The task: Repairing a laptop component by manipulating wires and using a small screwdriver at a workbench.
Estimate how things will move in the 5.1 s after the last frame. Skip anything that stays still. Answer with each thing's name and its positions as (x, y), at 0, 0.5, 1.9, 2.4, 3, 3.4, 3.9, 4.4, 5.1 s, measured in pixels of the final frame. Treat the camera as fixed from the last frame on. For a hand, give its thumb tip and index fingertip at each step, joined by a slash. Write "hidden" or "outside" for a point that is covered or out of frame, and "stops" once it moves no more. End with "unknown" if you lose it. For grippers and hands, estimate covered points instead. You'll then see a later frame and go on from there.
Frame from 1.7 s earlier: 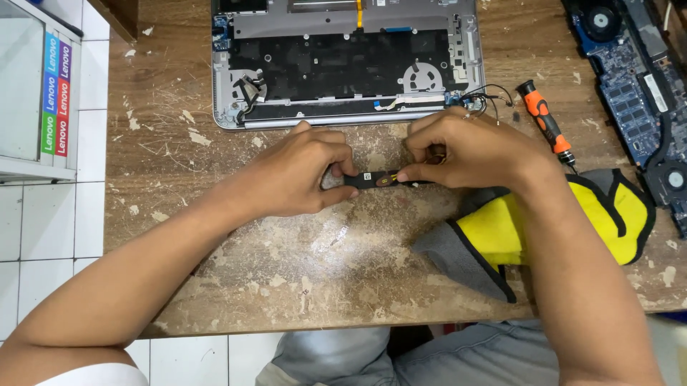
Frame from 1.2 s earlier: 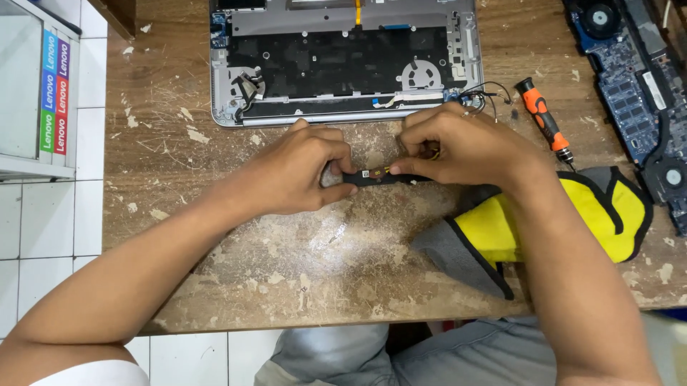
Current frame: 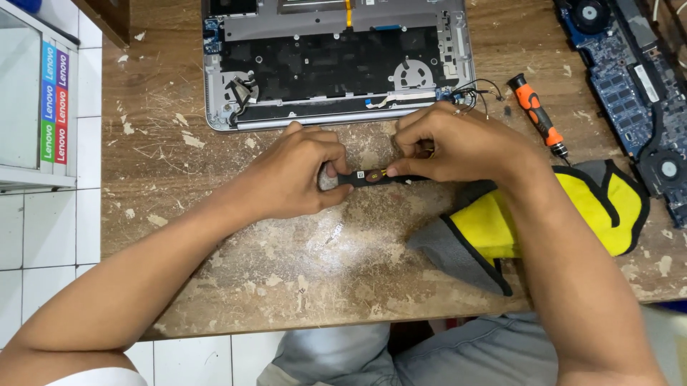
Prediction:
small yellow-handled brush: (386, 172) (384, 174) (370, 173) (374, 162) (387, 171) (388, 172) (397, 171) (391, 173) (400, 172)
right hand: (397, 171)/(425, 171) (397, 173)/(419, 176) (387, 174)/(412, 176) (386, 165)/(413, 167) (400, 171)/(426, 173) (403, 172)/(425, 175) (412, 173)/(435, 176) (408, 172)/(427, 177) (416, 174)/(441, 172)

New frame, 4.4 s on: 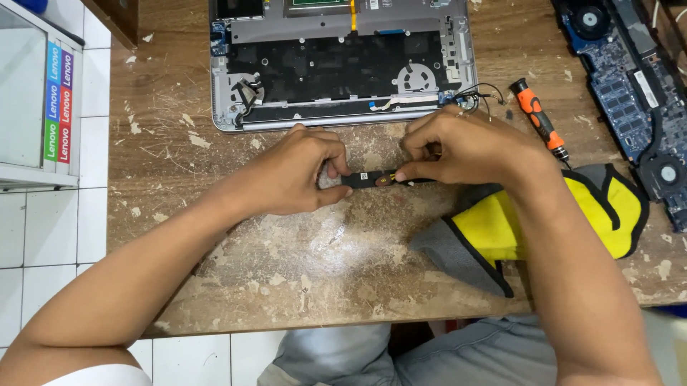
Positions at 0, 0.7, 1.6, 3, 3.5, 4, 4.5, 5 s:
long black plastic strip: (406, 181) (410, 180) (402, 181) (417, 179) (414, 178) (389, 176) (376, 177) (416, 179)
small yellow-handled brush: (395, 175) (404, 174) (390, 178) (410, 171) (394, 169) (391, 178) (381, 182) (408, 175)
right hand: (412, 174)/(431, 179) (419, 176)/(444, 174) (403, 180)/(429, 179) (422, 173)/(446, 171) (411, 171)/(434, 176) (405, 177)/(426, 179) (396, 183)/(416, 182) (421, 176)/(446, 173)

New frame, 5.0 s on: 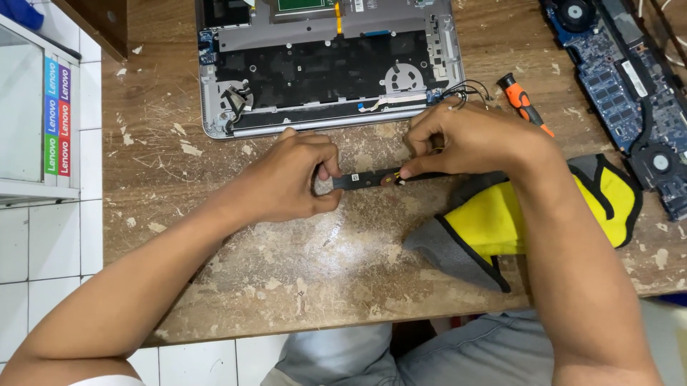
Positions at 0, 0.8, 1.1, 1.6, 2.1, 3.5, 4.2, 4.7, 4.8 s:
long black plastic strip: (408, 177) (372, 185) (366, 177) (410, 176) (403, 180) (405, 180) (395, 180) (398, 179) (392, 179)
small yellow-handled brush: (399, 174) (357, 177) (370, 180) (394, 172) (380, 168) (392, 174) (367, 167) (372, 168) (362, 167)
left hand: (333, 198)/(331, 184) (332, 198)/(330, 184) (332, 199)/(331, 186) (332, 197)/(332, 185) (320, 198)/(332, 176) (337, 192)/(335, 180) (336, 191)/(335, 179) (335, 192)/(336, 175) (336, 193)/(340, 173)
right hand: (412, 174)/(437, 170) (374, 180)/(393, 178) (383, 180)/(404, 178) (410, 175)/(434, 171) (394, 170)/(414, 164) (408, 176)/(431, 175) (385, 170)/(407, 172) (388, 170)/(408, 173) (380, 170)/(402, 173)

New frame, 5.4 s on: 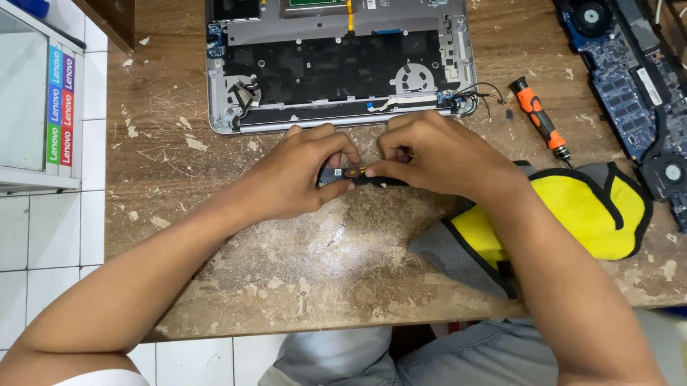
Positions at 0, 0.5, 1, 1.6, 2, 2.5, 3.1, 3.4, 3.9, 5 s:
long black plastic strip: (393, 182) (410, 180) (407, 181) (411, 180) (409, 179) (393, 163) (376, 163) (382, 165) (383, 166) (393, 178)
small yellow-handled brush: (365, 169) (403, 171) (385, 170) (404, 171) (396, 168) (408, 151) (412, 149) (412, 155) (423, 152) (395, 156)
left hand: (344, 190)/(351, 168) (343, 190)/(348, 172) (345, 190)/(350, 172) (345, 192)/(349, 174) (358, 187)/(357, 173) (357, 178)/(369, 163) (353, 168)/(366, 166) (352, 173)/(367, 174) (353, 174)/(370, 175) (362, 180)/(378, 168)
right hand: (382, 173)/(402, 176) (421, 178)/(443, 180) (404, 173)/(423, 178) (422, 174)/(444, 172) (413, 169)/(433, 164) (394, 161)/(418, 153) (391, 167)/(411, 161) (393, 174)/(414, 168) (403, 168)/(427, 158) (378, 183)/(403, 161)

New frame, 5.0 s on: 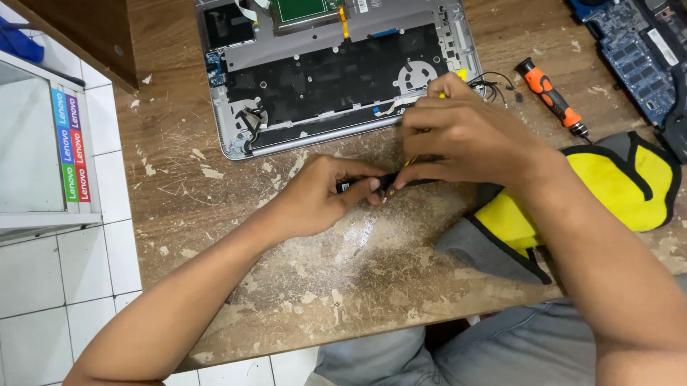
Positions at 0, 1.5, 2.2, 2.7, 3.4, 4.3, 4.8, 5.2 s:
long black plastic strip: (410, 182) (424, 191) (422, 192) (424, 191) (428, 191) (430, 190) (422, 190) (423, 190)
small yellow-handled brush: (410, 161) (413, 164) (413, 162) (424, 161) (436, 155) (444, 154) (427, 154) (429, 153)
left hand: (380, 188)/(393, 173) (379, 194)/(390, 193) (377, 194)/(392, 185) (378, 193)/(392, 188) (380, 193)/(389, 198) (375, 192)/(390, 185) stops
right hand: (396, 190)/(418, 164) (397, 201)/(416, 178) (400, 196)/(424, 170) (406, 197)/(434, 173) (415, 193)/(442, 173) (420, 190)/(447, 169) (401, 186)/(424, 175) (405, 182)/(426, 174)

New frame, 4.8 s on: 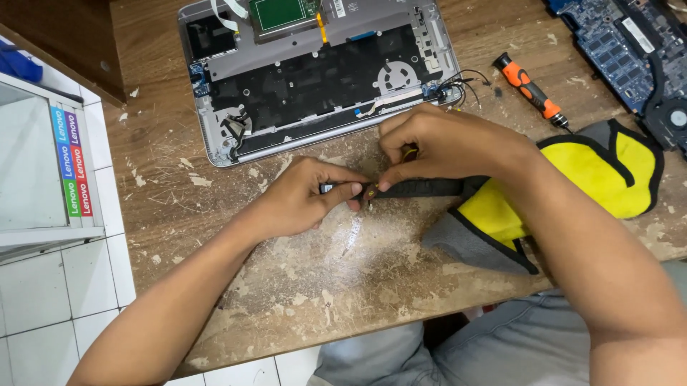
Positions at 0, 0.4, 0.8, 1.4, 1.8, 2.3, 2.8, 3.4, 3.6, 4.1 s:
small yellow-handled brush: (408, 153) (410, 152) (409, 151) (419, 148) (422, 149) (421, 147) (423, 151) (413, 146) (426, 146) (431, 145)
right hand: (385, 186)/(406, 173) (389, 181)/(408, 172) (387, 179)/(407, 171) (397, 175)/(416, 169) (398, 178)/(419, 172) (397, 180)/(419, 171) (397, 183)/(418, 174) (393, 177)/(413, 166) (403, 180)/(425, 169) (407, 177)/(428, 169)

